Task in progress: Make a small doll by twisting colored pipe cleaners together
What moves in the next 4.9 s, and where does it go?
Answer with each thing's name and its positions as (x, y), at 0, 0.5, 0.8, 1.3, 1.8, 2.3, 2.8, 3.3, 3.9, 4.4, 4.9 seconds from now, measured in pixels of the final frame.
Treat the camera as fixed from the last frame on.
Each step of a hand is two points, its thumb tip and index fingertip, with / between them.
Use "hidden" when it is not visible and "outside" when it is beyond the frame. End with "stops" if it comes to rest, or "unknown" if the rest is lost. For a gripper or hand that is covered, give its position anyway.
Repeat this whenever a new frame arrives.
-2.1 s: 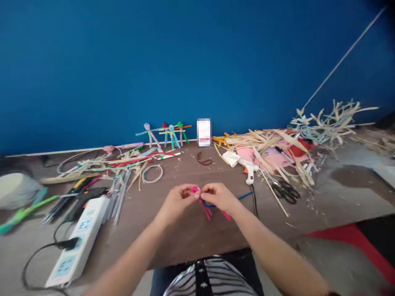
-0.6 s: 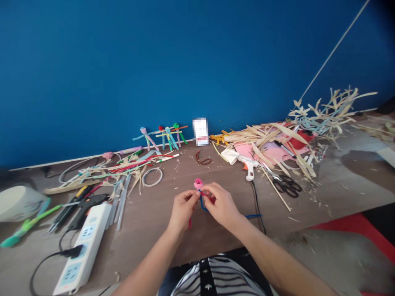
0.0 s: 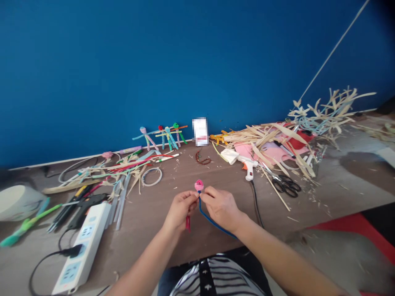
pink pipe cleaner doll: (199, 189) (198, 187) (201, 189) (201, 191) (204, 195) (200, 197) (203, 200) (201, 202) (198, 194) (199, 191) (198, 188)
blue pipe cleaner: (212, 221) (210, 210) (211, 209) (213, 218) (247, 202) (255, 191) (241, 181) (218, 205) (233, 173) (236, 181) (238, 183)
left hand: (201, 194)/(198, 200) (200, 191)/(200, 192) (202, 195)/(204, 194) (204, 195)/(204, 200) (200, 206)/(203, 192) (203, 203)/(202, 200) (202, 202)/(199, 202) (199, 205)/(197, 205) (199, 197)/(197, 199) (200, 194)/(199, 195) (200, 191)/(199, 192)
right hand: (206, 199)/(200, 200) (204, 192)/(200, 198) (203, 193)/(201, 197) (206, 196)/(205, 200) (208, 196)/(209, 202) (209, 200)/(209, 202) (209, 198)/(208, 201) (215, 191)/(213, 195) (205, 199)/(203, 199) (205, 196)/(204, 197) (204, 193)/(204, 195)

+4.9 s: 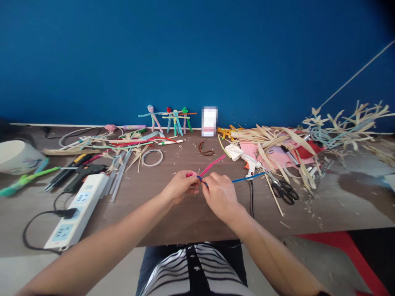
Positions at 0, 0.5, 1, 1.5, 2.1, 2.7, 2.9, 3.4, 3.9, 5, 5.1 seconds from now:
pink pipe cleaner doll: (199, 177) (198, 176) (198, 179) (202, 186) (204, 208) (194, 180) (195, 180) (201, 191) (193, 179) stops
blue pipe cleaner: (241, 179) (241, 180) (247, 186) (212, 179) (247, 241) (211, 189) (208, 191) (204, 188) (205, 187) (204, 191) (204, 188)
left hand: (201, 180)/(199, 181) (200, 181)/(197, 182) (199, 185)/(198, 187) (200, 187)/(200, 191) (200, 207)/(206, 209) (197, 184)/(197, 184) (195, 184)/(195, 185) (199, 195)/(199, 195) (193, 181)/(192, 181) (191, 182)/(193, 181) (191, 185)/(195, 183)
right hand: (204, 183)/(204, 185) (205, 183)/(203, 186) (206, 182)/(206, 182) (207, 183)/(208, 190) (208, 204)/(217, 202) (204, 191)/(201, 187) (206, 192)/(203, 191) (206, 186)/(208, 190) (202, 189)/(197, 189) (199, 191)/(199, 196) (202, 190)/(199, 191)

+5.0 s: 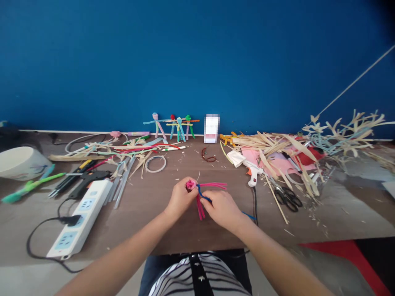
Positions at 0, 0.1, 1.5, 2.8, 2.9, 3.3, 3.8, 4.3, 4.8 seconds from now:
pink pipe cleaner doll: (196, 187) (196, 188) (202, 186) (205, 173) (204, 173) (204, 173) (205, 172) (204, 173) (203, 176)
blue pipe cleaner: (207, 198) (208, 195) (221, 220) (217, 208) (214, 207) (216, 198) (209, 197) (226, 215) (219, 215)
left hand: (194, 188)/(196, 188) (195, 192)/(199, 189) (206, 190)/(205, 185) (209, 176)/(208, 177) (208, 176)/(208, 177) (210, 176)/(210, 178) (209, 174)/(209, 177) (209, 178)/(208, 179) (209, 179)/(207, 180)
right hand: (203, 198)/(203, 203) (206, 196)/(203, 198) (208, 187)/(204, 185) (207, 175)/(209, 180) (207, 176)/(209, 180) (208, 175)/(211, 181) (207, 178)/(209, 181) stops

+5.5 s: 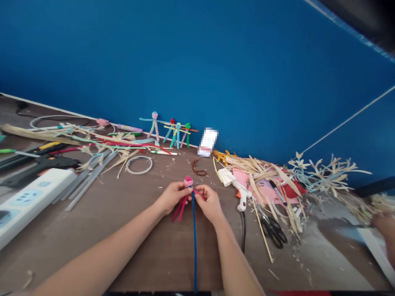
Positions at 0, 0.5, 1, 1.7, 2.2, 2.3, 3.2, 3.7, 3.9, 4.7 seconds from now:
pink pipe cleaner doll: (189, 187) (188, 186) (195, 192) (191, 188) (190, 188) (190, 188) (186, 184) (186, 183) (182, 180) (186, 185)
blue pipe cleaner: (195, 238) (207, 226) (204, 172) (210, 170) (201, 178) (197, 178) (200, 182) (192, 186) (179, 226) (169, 232)
left hand: (195, 189)/(193, 191) (195, 190)/(191, 193) (194, 193)/(195, 196) (195, 192)/(195, 193) (196, 192)/(194, 193) (197, 192)/(194, 193) (191, 187)/(191, 186) (191, 185)/(190, 184) (188, 181)/(185, 180) (191, 185)/(186, 190)
right hand: (196, 195)/(195, 191) (196, 194)/(193, 194) (197, 191)/(198, 197) (199, 192)/(197, 191) (202, 194)/(198, 190) (202, 195)/(198, 190) (215, 187)/(210, 182) (197, 193)/(194, 188) (186, 198)/(185, 189) (192, 194)/(191, 187)

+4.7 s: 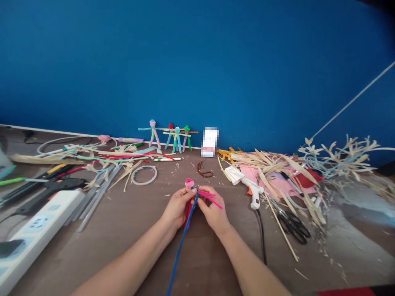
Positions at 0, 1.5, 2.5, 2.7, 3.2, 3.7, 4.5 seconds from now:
blue pipe cleaner: (181, 242) (203, 169) (203, 195) (201, 192) (198, 239) (201, 246) (185, 239)
left hand: (198, 189)/(193, 195) (199, 190)/(195, 193) (201, 196)/(200, 191) (201, 195)/(199, 191) (198, 191)/(195, 189) (201, 193)/(200, 189) (202, 195)/(198, 195)
right hand: (200, 199)/(198, 192) (207, 200)/(206, 190) (208, 198)/(203, 198) (205, 195)/(201, 205) (203, 192)/(199, 198) (204, 190)/(201, 202) (204, 196)/(204, 196)

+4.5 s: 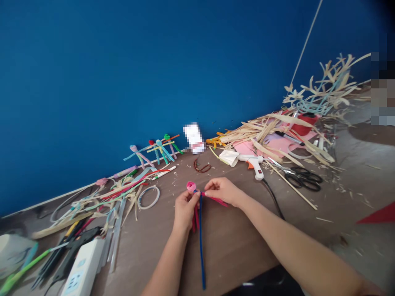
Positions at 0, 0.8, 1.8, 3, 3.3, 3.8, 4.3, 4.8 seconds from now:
pink pipe cleaner doll: (195, 192) (197, 187) (187, 188) (190, 190) (192, 192) (193, 191) (193, 192) (195, 189)
blue pipe cleaner: (201, 238) (207, 231) (206, 227) (217, 226) (219, 230) (223, 232) (212, 243) (221, 182)
left hand: (202, 193)/(200, 193) (201, 190)/(201, 199) (192, 188)/(190, 189) (198, 190)/(195, 195) (201, 191)/(200, 195) (198, 190)/(200, 193) (198, 191)/(199, 197) (200, 192)/(202, 195)
right hand: (205, 193)/(205, 192) (207, 189)/(206, 192) (206, 195)/(202, 201) (206, 197)/(201, 192) (206, 192)/(202, 193) (207, 191)/(203, 193) (204, 199)/(199, 192) (205, 193)/(204, 194)

